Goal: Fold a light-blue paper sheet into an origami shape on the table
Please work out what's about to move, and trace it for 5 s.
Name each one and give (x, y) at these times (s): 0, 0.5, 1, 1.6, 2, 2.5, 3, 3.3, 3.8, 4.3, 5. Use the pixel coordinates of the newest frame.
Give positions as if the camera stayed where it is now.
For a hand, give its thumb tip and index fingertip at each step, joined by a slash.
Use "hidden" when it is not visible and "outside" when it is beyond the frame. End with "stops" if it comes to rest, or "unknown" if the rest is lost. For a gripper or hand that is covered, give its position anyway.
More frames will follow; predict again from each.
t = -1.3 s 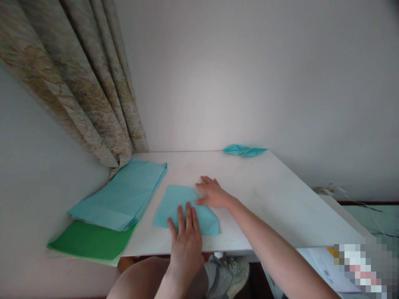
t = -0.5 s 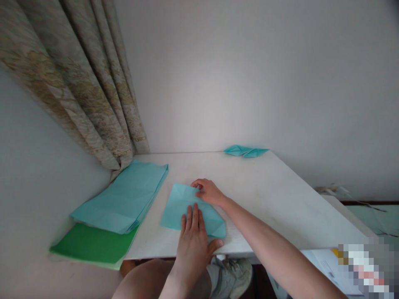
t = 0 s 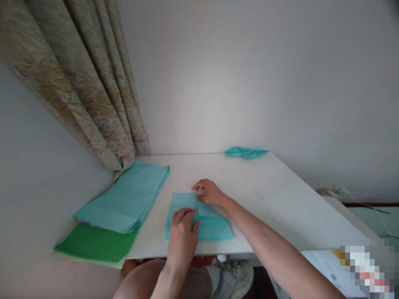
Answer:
left hand: (193, 216)/(194, 209) (179, 210)/(170, 199) (177, 209)/(172, 202) (192, 214)/(190, 202) (213, 228)/(192, 205) (208, 226)/(197, 205) (196, 218)/(186, 204) (191, 217)/(175, 206) (216, 232)/(200, 210) (219, 233)/(207, 216) (207, 223)/(200, 209)
right hand: (198, 199)/(192, 191) (197, 212)/(191, 189) (199, 209)/(193, 196) (195, 197)/(199, 179) (195, 192)/(196, 181) (193, 193)/(196, 180) (191, 197)/(188, 186) (192, 195)/(189, 184) (196, 190)/(194, 190) (179, 220)/(172, 221) (198, 188)/(198, 191)

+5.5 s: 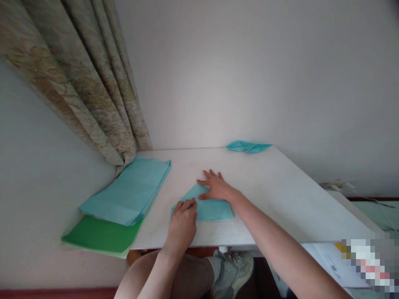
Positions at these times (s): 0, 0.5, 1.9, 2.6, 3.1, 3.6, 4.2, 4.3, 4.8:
light-blue origami sheet: (203, 206) (201, 204) (200, 206) (218, 205) (203, 186) (203, 186) (200, 189) stops
left hand: (193, 212)/(199, 204) (193, 212)/(199, 203) (206, 207)/(201, 191) (206, 207)/(207, 206) (213, 203)/(208, 194) (212, 202)/(208, 187) (202, 201)/(205, 193) stops
right hand: (199, 200)/(197, 181) (199, 206)/(197, 178) (200, 185)/(196, 177) (208, 185)/(207, 176) (209, 183)/(209, 168) (219, 177)/(233, 163) (220, 180)/(234, 165) (220, 180)/(234, 164) (209, 210)/(211, 171)

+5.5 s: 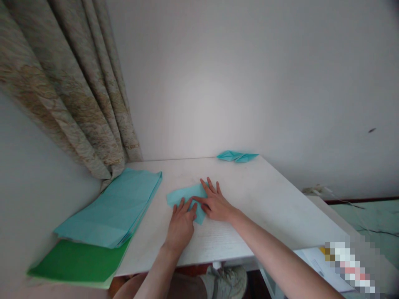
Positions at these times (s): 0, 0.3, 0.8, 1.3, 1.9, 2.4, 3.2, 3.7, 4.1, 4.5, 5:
light-blue origami sheet: (191, 201) (190, 200) (189, 201) (195, 199) (195, 200) (194, 201) (201, 215) (200, 217) (199, 221) stops
left hand: (191, 214)/(197, 204) (187, 212)/(180, 201) (191, 217)/(187, 203) (196, 218)/(200, 210) (196, 218)/(201, 207) (200, 216)/(199, 205) (202, 226)/(208, 215) (197, 224)/(206, 216) (199, 216)/(201, 211) (201, 214)/(201, 208) (199, 213)/(201, 199)
right hand: (203, 207)/(192, 196) (200, 206)/(191, 196) (197, 207)/(192, 196) (210, 193)/(204, 182) (212, 200)/(201, 198) (205, 200)/(201, 198) (201, 200)/(210, 177) (201, 189)/(211, 175) stops

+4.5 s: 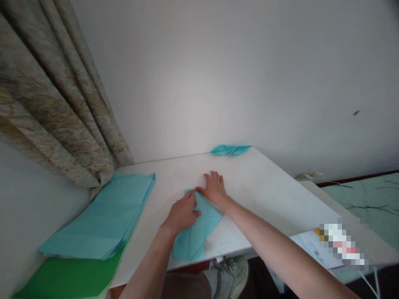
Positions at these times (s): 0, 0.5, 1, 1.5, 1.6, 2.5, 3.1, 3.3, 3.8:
left hand: (197, 212)/(197, 206) (196, 211)/(197, 197) (192, 230)/(196, 214) (206, 252)/(197, 233) (207, 257)/(197, 237) (193, 222)/(197, 212) (194, 204)/(198, 192) (195, 208)/(198, 196) (191, 231)/(199, 227)

